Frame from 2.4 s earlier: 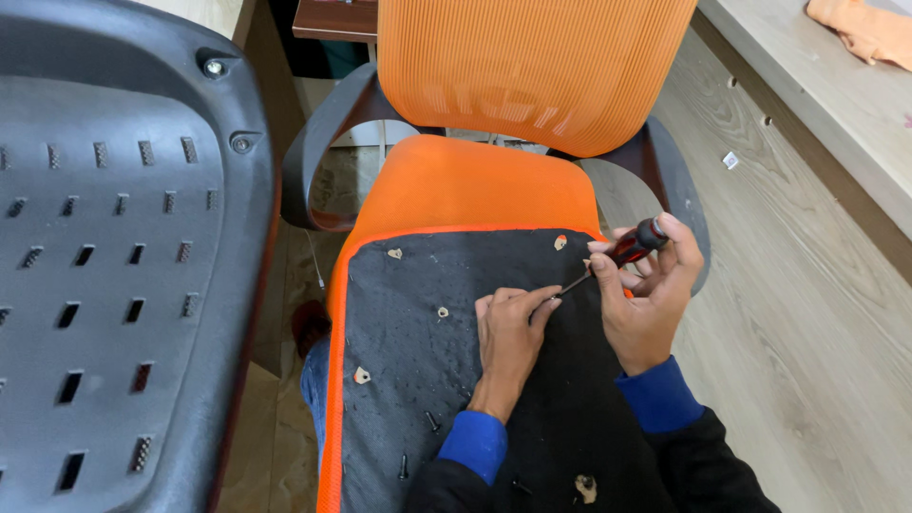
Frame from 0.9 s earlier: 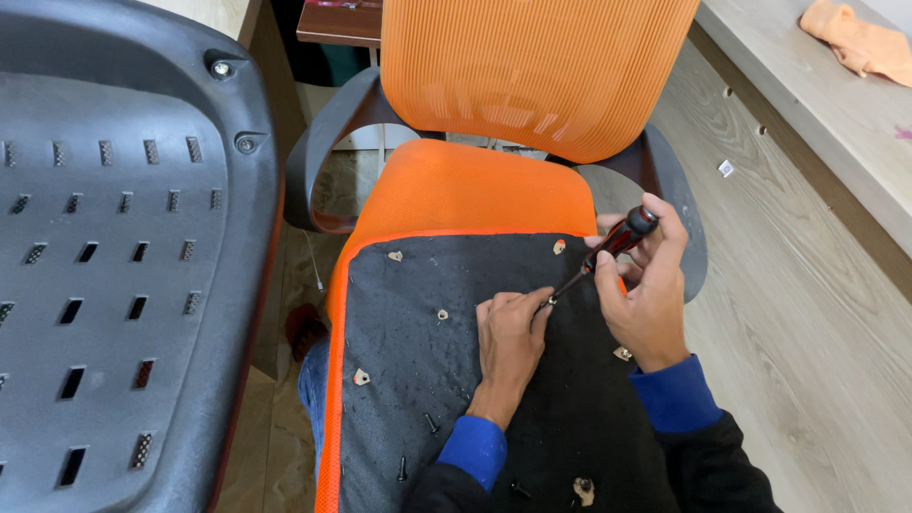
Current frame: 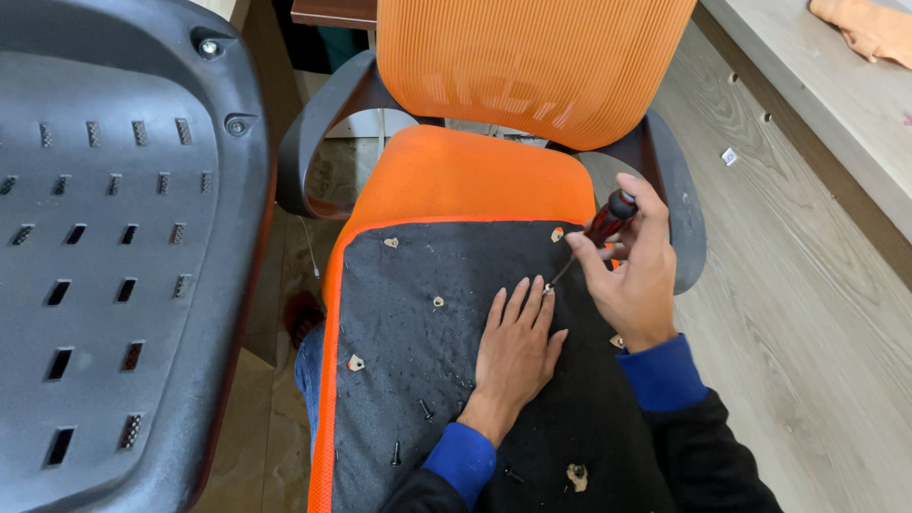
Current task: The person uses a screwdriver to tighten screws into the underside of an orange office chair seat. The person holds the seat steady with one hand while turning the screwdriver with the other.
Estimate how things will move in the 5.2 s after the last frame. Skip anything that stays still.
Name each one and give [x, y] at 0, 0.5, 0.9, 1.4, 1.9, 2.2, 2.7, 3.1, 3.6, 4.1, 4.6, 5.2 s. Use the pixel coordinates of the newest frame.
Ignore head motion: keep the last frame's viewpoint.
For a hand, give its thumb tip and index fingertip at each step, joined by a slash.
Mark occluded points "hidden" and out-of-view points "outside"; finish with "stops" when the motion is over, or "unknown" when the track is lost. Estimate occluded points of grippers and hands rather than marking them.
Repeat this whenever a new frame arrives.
right hand: [577, 233]/[629, 176] [583, 224]/[632, 174] [589, 231]/[639, 176] [578, 229]/[616, 176] [585, 244]/[637, 191] [588, 246]/[637, 188] [580, 245]/[630, 189] [581, 246]/[632, 188] [579, 240]/[626, 183] [590, 241]/[647, 181] [582, 243]/[638, 184] [579, 252]/[620, 196]

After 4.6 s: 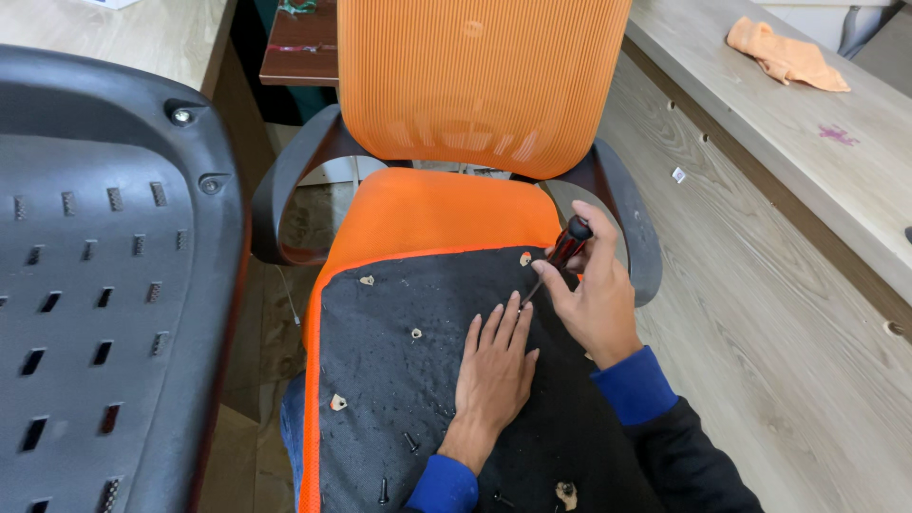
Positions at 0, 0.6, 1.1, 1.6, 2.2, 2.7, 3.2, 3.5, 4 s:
right hand: [543, 263]/[585, 205] [540, 271]/[569, 217] [544, 268]/[584, 215] [548, 256]/[586, 198] [550, 265]/[587, 211] [560, 265]/[594, 207] [548, 261]/[582, 205] stops

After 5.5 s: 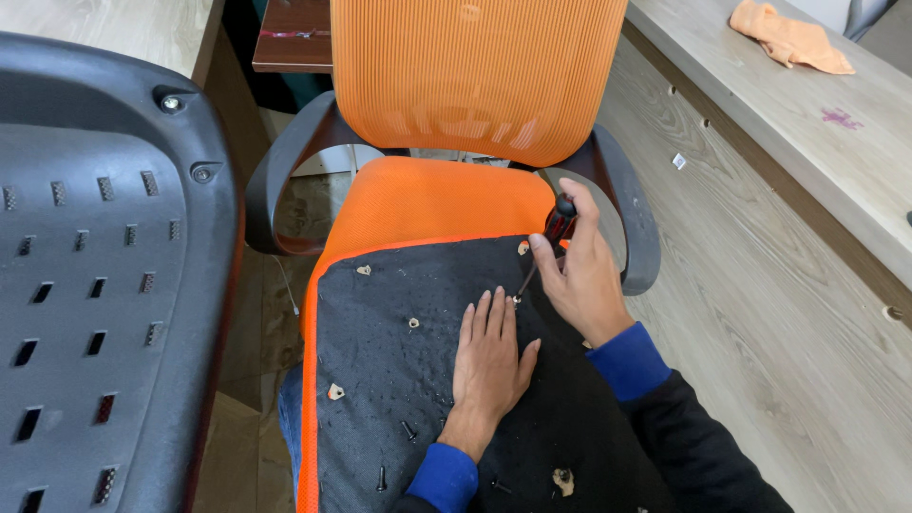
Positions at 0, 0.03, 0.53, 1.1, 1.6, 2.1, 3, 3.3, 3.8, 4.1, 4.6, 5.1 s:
red and black screwdriver: [553, 232] [553, 233] [548, 232] [573, 238] [558, 236] [536, 236] [557, 232] [553, 234] [553, 239] [553, 237] [551, 238] [561, 239]
left hand: [537, 341]/[506, 298] [537, 341]/[506, 298] [537, 342]/[505, 298] [537, 342]/[505, 299] [537, 342]/[505, 299] [537, 341]/[506, 297] [537, 342]/[507, 297] [538, 342]/[507, 297] [541, 341]/[503, 290] [531, 337]/[488, 271] [525, 328]/[491, 271] [522, 325]/[492, 271]
right hand: [540, 236]/[570, 180] [541, 233]/[571, 176] [533, 239]/[560, 181] [561, 243]/[598, 186] [548, 245]/[576, 188] [525, 244]/[547, 188] [542, 241]/[574, 181] [537, 242]/[568, 183] [539, 246]/[569, 190] [545, 242]/[567, 189] [536, 243]/[570, 186] [547, 240]/[586, 189]

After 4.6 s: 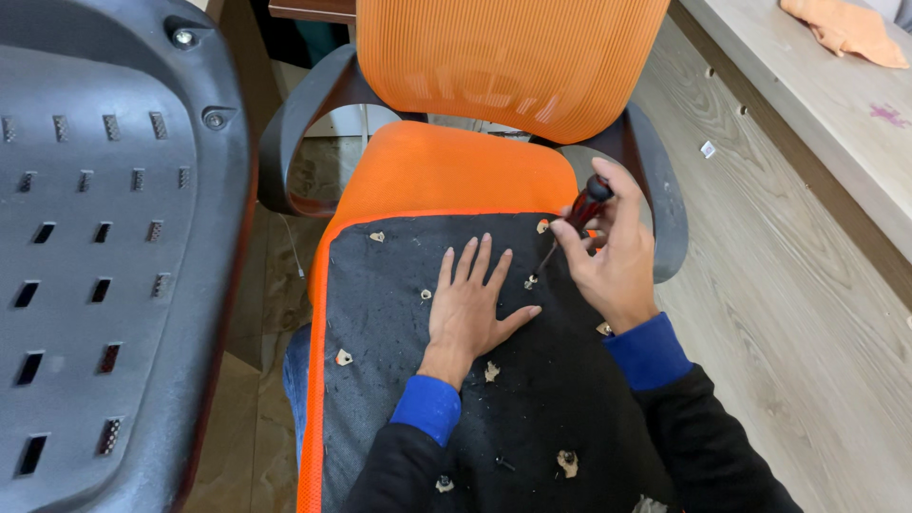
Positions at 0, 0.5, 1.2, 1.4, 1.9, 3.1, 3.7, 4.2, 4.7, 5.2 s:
red and black screwdriver: [577, 218] [587, 220] [586, 217] [585, 220] [600, 224] [584, 224] [588, 227] [595, 232] [585, 226] [576, 224]
right hand: [560, 222]/[604, 163] [572, 220]/[621, 168] [573, 220]/[623, 165] [570, 222]/[617, 169] [591, 217]/[628, 174] [627, 201]/[588, 189] [635, 205]/[593, 199] [651, 211]/[601, 214] [623, 209]/[589, 191] [612, 209]/[578, 192]

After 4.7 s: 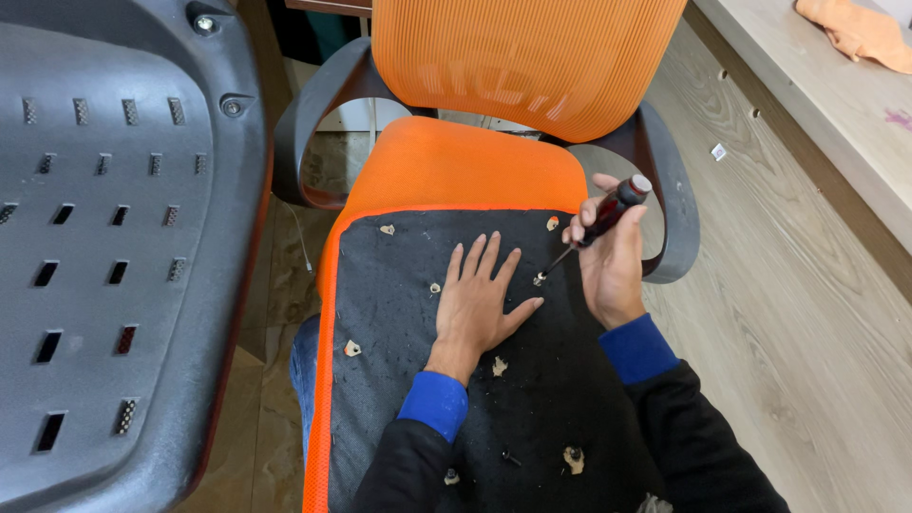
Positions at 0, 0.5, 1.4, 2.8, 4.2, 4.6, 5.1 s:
right hand: [636, 209]/[602, 190] [625, 209]/[591, 191] [625, 208]/[600, 198] [632, 212]/[593, 204] [654, 205]/[607, 200] [657, 206]/[605, 197] [650, 209]/[610, 203]

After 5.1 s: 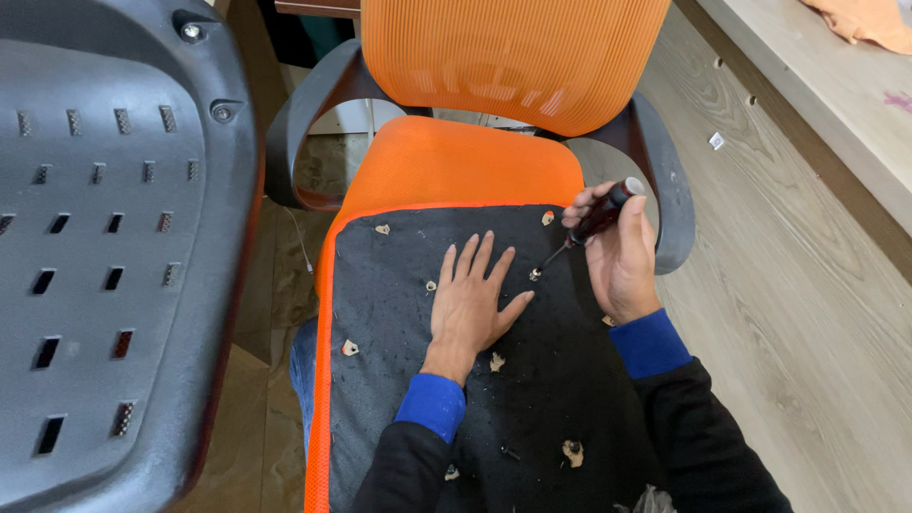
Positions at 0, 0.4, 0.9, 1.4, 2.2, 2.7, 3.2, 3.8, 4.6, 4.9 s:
right hand: [642, 201]/[602, 196] [653, 199]/[606, 195] [648, 202]/[612, 201] [663, 197]/[614, 194] [659, 201]/[617, 198] [656, 199]/[615, 198] [666, 201]/[613, 195] [653, 205]/[612, 202] [657, 205]/[613, 201] [663, 201]/[608, 201]

